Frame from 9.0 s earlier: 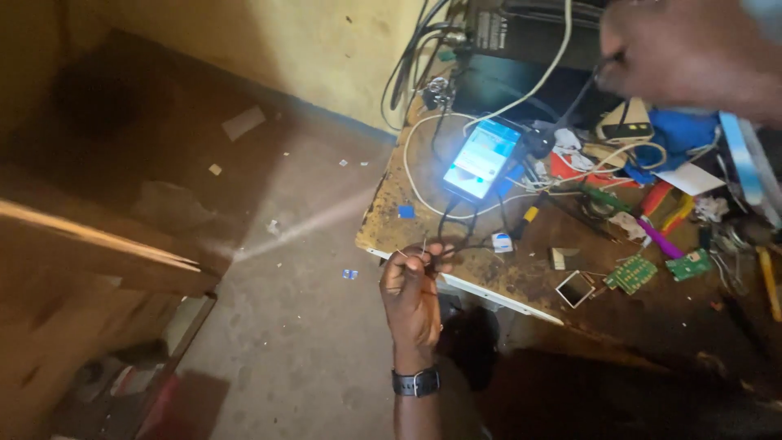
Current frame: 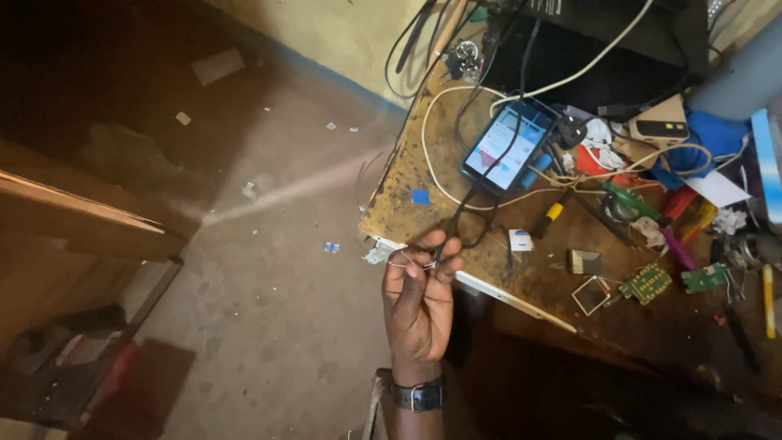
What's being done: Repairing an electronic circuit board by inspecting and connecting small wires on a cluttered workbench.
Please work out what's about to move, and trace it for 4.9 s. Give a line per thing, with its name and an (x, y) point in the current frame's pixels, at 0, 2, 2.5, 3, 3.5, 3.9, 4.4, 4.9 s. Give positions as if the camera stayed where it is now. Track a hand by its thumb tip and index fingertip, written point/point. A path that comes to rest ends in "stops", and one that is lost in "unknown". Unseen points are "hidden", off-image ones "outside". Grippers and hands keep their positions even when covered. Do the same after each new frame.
black cable with stripped wire ends: (440, 251) (464, 283) (496, 313) (537, 304) (533, 304) (537, 305) (538, 308) (544, 311)
left hand: (415, 267)/(427, 263) (445, 264)/(451, 274) (499, 272)/(499, 289) (517, 288)/(518, 283) (512, 286)/(518, 283) (517, 286)/(523, 283) (518, 290)/(525, 287) (530, 297)/(527, 300)

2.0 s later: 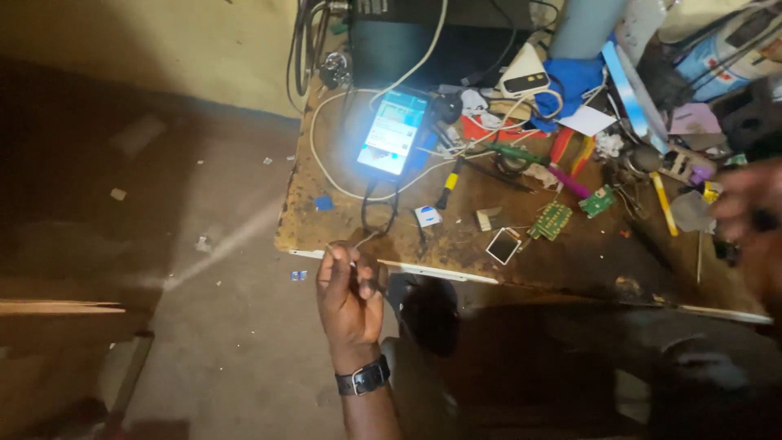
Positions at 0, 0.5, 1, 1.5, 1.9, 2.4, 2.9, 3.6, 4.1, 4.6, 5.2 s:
black cable with stripped wire ends: (364, 264) (408, 282) (438, 263) (437, 264) (439, 264) (440, 265) (444, 266) (439, 270) (437, 275) stops
left hand: (340, 252)/(351, 260) (400, 245)/(406, 260) (413, 254)/(418, 249) (411, 253)/(419, 250) (414, 252)/(423, 248) (416, 255)/(424, 251) (427, 258)/(427, 261) (424, 255)/(425, 262) (420, 256)/(422, 261) stops
right hand: (756, 192)/(722, 189) (612, 281)/(605, 270) (641, 224)/(636, 218) (642, 231)/(630, 225) (643, 233)/(632, 228) (641, 232)/(628, 228) (640, 234)/(624, 229) (636, 239)/(623, 231) (634, 239)/(620, 231) (635, 241)/(623, 231) (646, 238)/(632, 240)

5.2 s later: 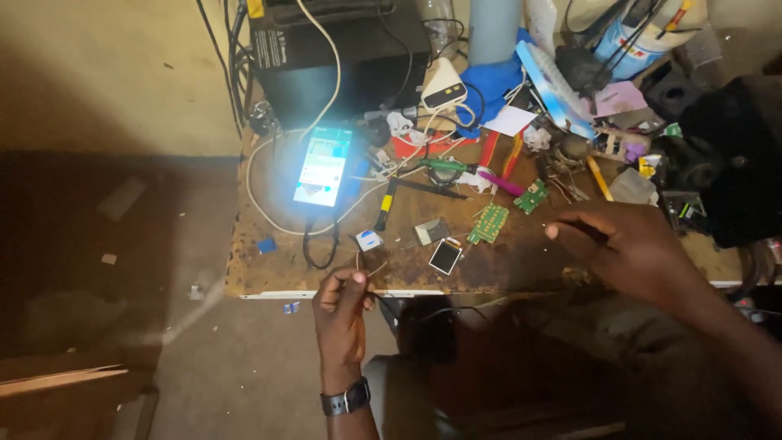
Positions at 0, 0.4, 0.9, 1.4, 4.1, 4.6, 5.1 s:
black cable with stripped wire ends: (378, 297) (378, 296) (376, 295) (376, 296) (320, 260) (321, 262) (328, 263)
long white cable: (326, 108) (326, 108) (326, 108) (326, 108) (326, 108) (326, 108) (346, 106)
left hand: (360, 274)/(363, 277) (362, 274)/(365, 277) (360, 272)/(366, 274) (362, 271)/(366, 274) (303, 275)/(306, 273) stops

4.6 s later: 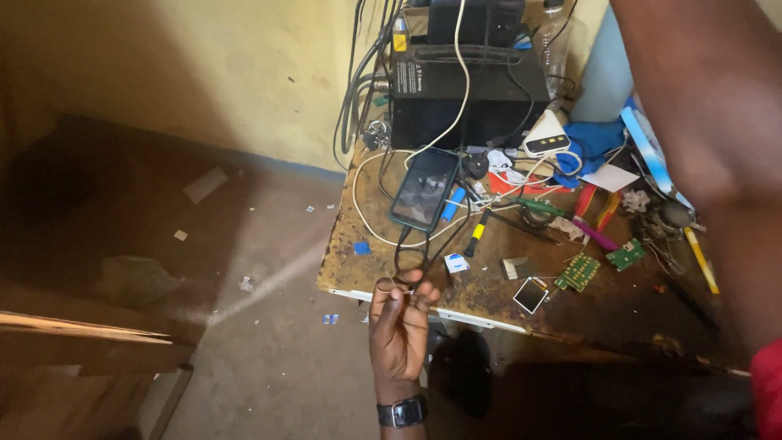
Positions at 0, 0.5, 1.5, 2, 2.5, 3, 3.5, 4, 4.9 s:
black cable with stripped wire ends: (417, 284) (422, 286) (410, 291) (421, 303) (419, 299) (418, 299) (415, 300) (430, 310) (559, 305)
long white cable: (451, 127) (466, 137) (495, 156) stops
left hand: (399, 293)/(398, 292) (400, 296)/(401, 293) (385, 298)/(389, 295) (390, 296)/(393, 296) (393, 294)/(393, 294) (393, 295)/(392, 295) (389, 297)/(390, 296) (404, 309)/(406, 310) (563, 334)/(559, 330)

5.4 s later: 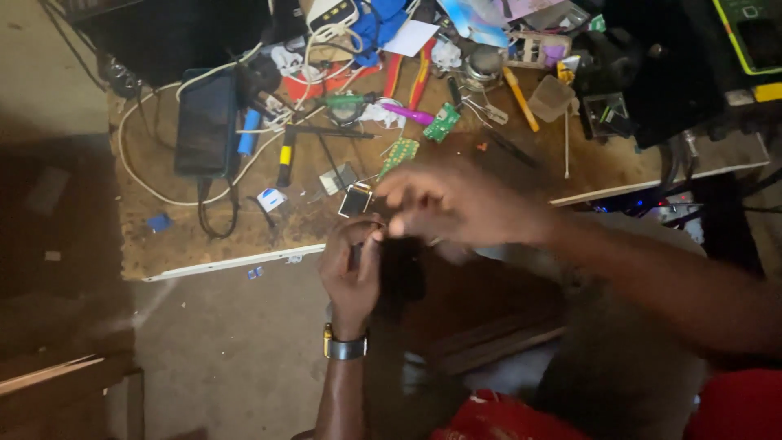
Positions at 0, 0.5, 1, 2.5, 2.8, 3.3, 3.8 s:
black cable with stripped wire ends: (373, 222) (402, 233) (425, 240) (368, 188) (371, 181) stops
left hand: (375, 230)/(377, 232) (403, 242)/(402, 241) (429, 250)/(428, 251) (367, 189)/(369, 185) (375, 183)/(375, 182) stops
right hand: (395, 227)/(379, 195) (433, 226)/(440, 228) (442, 220)/(441, 236) (386, 202)/(390, 198) (385, 189)/(391, 187) (386, 183)/(386, 184) (384, 181)/(381, 179)

